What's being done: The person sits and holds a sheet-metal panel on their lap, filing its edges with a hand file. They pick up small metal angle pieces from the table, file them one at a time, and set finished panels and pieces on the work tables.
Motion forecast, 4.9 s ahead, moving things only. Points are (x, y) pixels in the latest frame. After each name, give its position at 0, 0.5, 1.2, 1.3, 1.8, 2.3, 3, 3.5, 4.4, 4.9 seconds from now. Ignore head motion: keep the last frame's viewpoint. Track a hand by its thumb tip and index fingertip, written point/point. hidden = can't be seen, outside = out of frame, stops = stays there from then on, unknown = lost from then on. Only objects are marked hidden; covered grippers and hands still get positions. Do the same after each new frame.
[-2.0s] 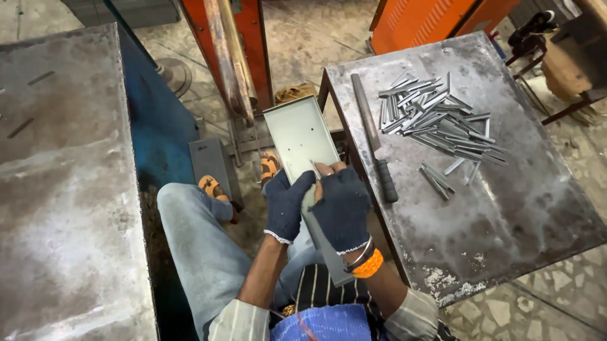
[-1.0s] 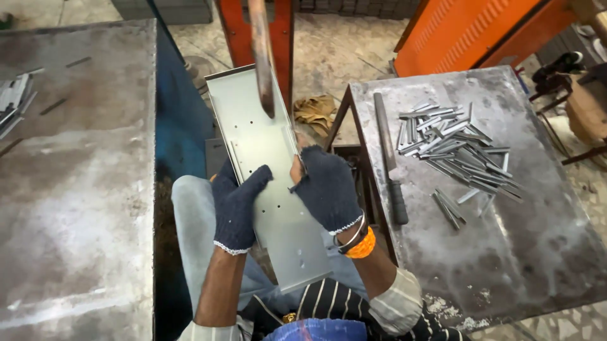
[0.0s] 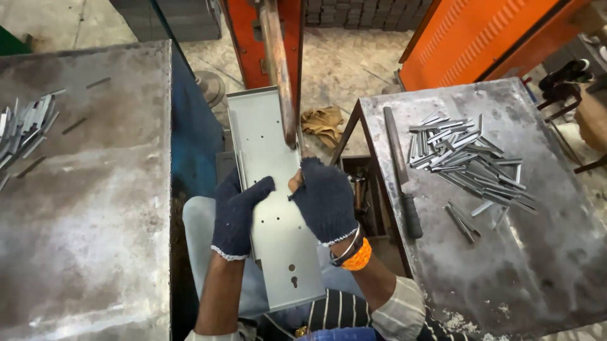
grey sheet-metal panel: (275, 196) (262, 167) (258, 157) (259, 157) (267, 156) (266, 194) (202, 247) outside outside outside
grey sheet-metal panel: hidden hidden (82, 234) (82, 234) (82, 234) (82, 234) (82, 234) (82, 234) (82, 234) (143, 236)
small flat metal strip: hidden hidden hidden hidden hidden hidden hidden outside (166, 288) (194, 266)
left hand: (267, 186)/(267, 171) (254, 148)/(256, 146) (254, 142)/(257, 130) (255, 141)/(256, 131) (264, 148)/(265, 136) (262, 172)/(265, 159) (208, 225)/(207, 219) outside (142, 280)/(112, 275) (200, 238)/(168, 222)
right hand: (292, 178)/(301, 179) (292, 178)/(296, 168) (291, 172)/(300, 172) (293, 174)/(302, 173) (299, 174)/(308, 172) (299, 204)/(307, 203) (230, 215)/(252, 220) outside/(164, 333) (172, 288)/(174, 283) (197, 266)/(199, 261)

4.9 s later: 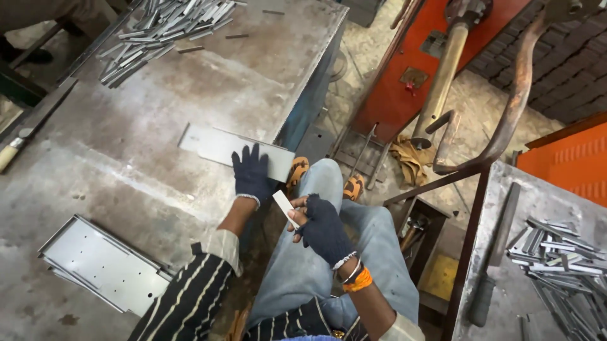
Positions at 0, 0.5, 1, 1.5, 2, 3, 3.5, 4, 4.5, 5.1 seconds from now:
grey sheet-metal panel: (237, 152) (241, 165) (267, 144) (367, 214) (405, 242) (423, 259) (411, 253) (402, 236) (400, 234) (419, 218)
small flat metal strip: (286, 208) (292, 208) (336, 197) (425, 230) (552, 330) (445, 262) (451, 250) (430, 253) (443, 249) (470, 220)
small metal angle piece: hidden hidden hidden outside (557, 326) hidden hidden hidden (492, 243) (529, 218)
left hand: (280, 183)/(264, 153) (257, 180)/(216, 161) (294, 170)/(246, 130) (373, 205)/(370, 193) (415, 231)/(414, 220) (428, 246)/(429, 247) (407, 249)/(411, 241) (405, 242)/(402, 234) (402, 235)/(394, 219) (430, 208)/(423, 177)
right hand: (291, 211)/(290, 207) (297, 211)/(296, 209) (340, 193)/(339, 191) (424, 231)/(423, 224) (540, 329)/outside (444, 266)/(456, 254) (454, 256)/(458, 256) (427, 266)/(436, 246) (440, 242)/(452, 219) (463, 214)/(468, 223)

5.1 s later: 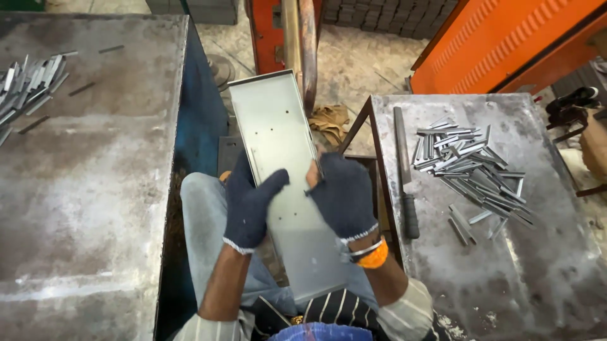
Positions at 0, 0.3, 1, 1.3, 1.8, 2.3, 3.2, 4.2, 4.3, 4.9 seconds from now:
grey sheet-metal panel: (290, 187) (292, 181) (298, 175) (283, 145) (281, 140) (284, 153) (233, 192) (219, 237) (220, 238) (195, 232)
small flat metal strip: (319, 169) (321, 156) hidden hidden hidden hidden hidden (222, 160) (212, 179) (199, 232)
small metal angle piece: (314, 152) (315, 136) (322, 133) (310, 133) hidden hidden hidden hidden hidden hidden
left hand: (283, 175)/(271, 151) (284, 163)/(276, 140) (292, 157)/(284, 135) (277, 124)/(272, 104) (276, 121)/(275, 102) (278, 132)/(276, 112) (229, 169)/(221, 147) (197, 204)/(212, 198) (196, 204)/(212, 198) (183, 206)/(199, 198)
right hand: (311, 167)/(320, 172) (311, 155)/(324, 163) (323, 151)/(331, 158) (313, 159)/(321, 156) (309, 160)/(317, 155) (312, 177)/(319, 174) (261, 182)/(280, 192) (225, 188)/(237, 191) (217, 194)/(235, 196) (200, 243)/(190, 231)

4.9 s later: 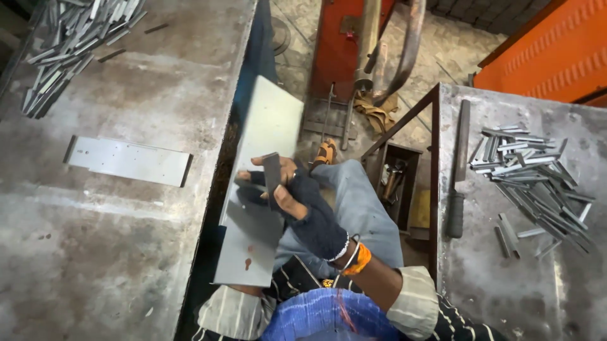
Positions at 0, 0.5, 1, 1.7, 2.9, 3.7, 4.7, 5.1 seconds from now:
grey sheet-metal panel: (258, 180) (153, 246) (100, 288) stops
grey sheet-metal panel: (128, 161) (128, 161) (128, 161) (180, 171) (305, 178) (432, 213) (367, 194) (356, 190)
small flat metal strip: (272, 177) (240, 195) (242, 198) (256, 187) (343, 162) (517, 231) (381, 176) (389, 188)
small metal angle piece: hidden hidden hidden hidden (528, 247) (518, 226) hidden hidden
left hand: (242, 155)/(257, 151) (123, 247)/(125, 247) (135, 229)/(116, 226) (214, 184)/(173, 148) (307, 182)/(297, 151) (428, 188)/(425, 177) (361, 187)/(361, 179) (351, 185)/(348, 181)
right hand: (276, 187)/(260, 176) (246, 199)/(242, 202) (247, 203)/(242, 207) (261, 191)/(256, 194) (334, 159)/(334, 164) (511, 235)/(526, 236) (387, 180)/(391, 181) (381, 190)/(389, 181)

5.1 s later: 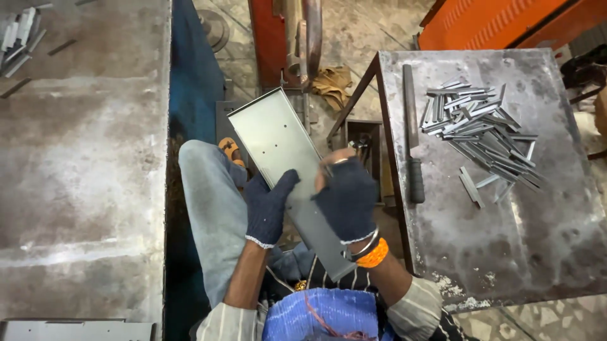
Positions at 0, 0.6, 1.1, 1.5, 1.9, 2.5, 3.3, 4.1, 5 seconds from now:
grey sheet-metal panel: (292, 180) (296, 170) (297, 153) (293, 134) (294, 140) (287, 96) (296, 88) (278, 130) (93, 309)
small flat metal strip: (324, 171) (329, 165) (328, 144) (326, 112) hidden hidden hidden hidden (191, 240)
small metal angle piece: hidden (324, 142) (326, 119) (323, 85) (322, 95) (320, 82) hidden hidden hidden
left hand: (293, 175)/(291, 171) (292, 167)/(282, 151) (288, 144)/(284, 132) (287, 114)/(285, 97) (288, 120)/(284, 103) (278, 77)/(277, 60) (287, 95)/(280, 61) (270, 136)/(263, 102) (79, 324)/(80, 322)
right hand: (317, 175)/(321, 164) (321, 166)/(323, 134) (320, 144)/(325, 133) (316, 114)/(327, 116) (314, 121)/(326, 128) (323, 119)/(327, 118) (324, 126)/(330, 121) (310, 147)/(316, 147) (198, 244)/(203, 239)

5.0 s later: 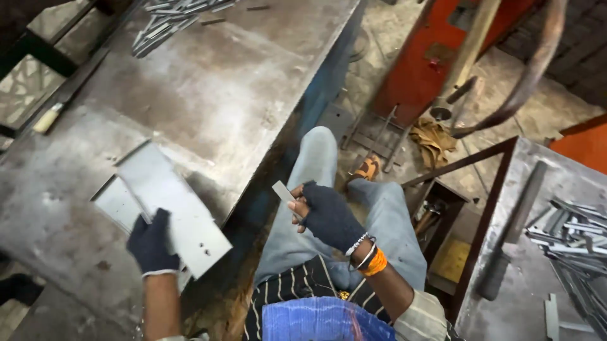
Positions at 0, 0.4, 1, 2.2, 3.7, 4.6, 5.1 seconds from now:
grey sheet-metal panel: (174, 207) (135, 223) hidden hidden hidden hidden hidden
black-handled hand file: (515, 230) (515, 230) (534, 225) (468, 157) (447, 174) (438, 191) (444, 190)
left hand: (161, 212)/(161, 210) (170, 204)/(153, 202) (448, 208)/(449, 199) (496, 78)/(508, 77) (491, 81)/(499, 87) (484, 102)/(494, 108) (481, 100)/(490, 106)
right hand: (291, 203)/(293, 202) (301, 200)/(298, 198) (516, 231)/(498, 249) (487, 213)/(459, 174) (468, 186)/(443, 188) (454, 209)/(431, 213) (457, 209)/(429, 211)

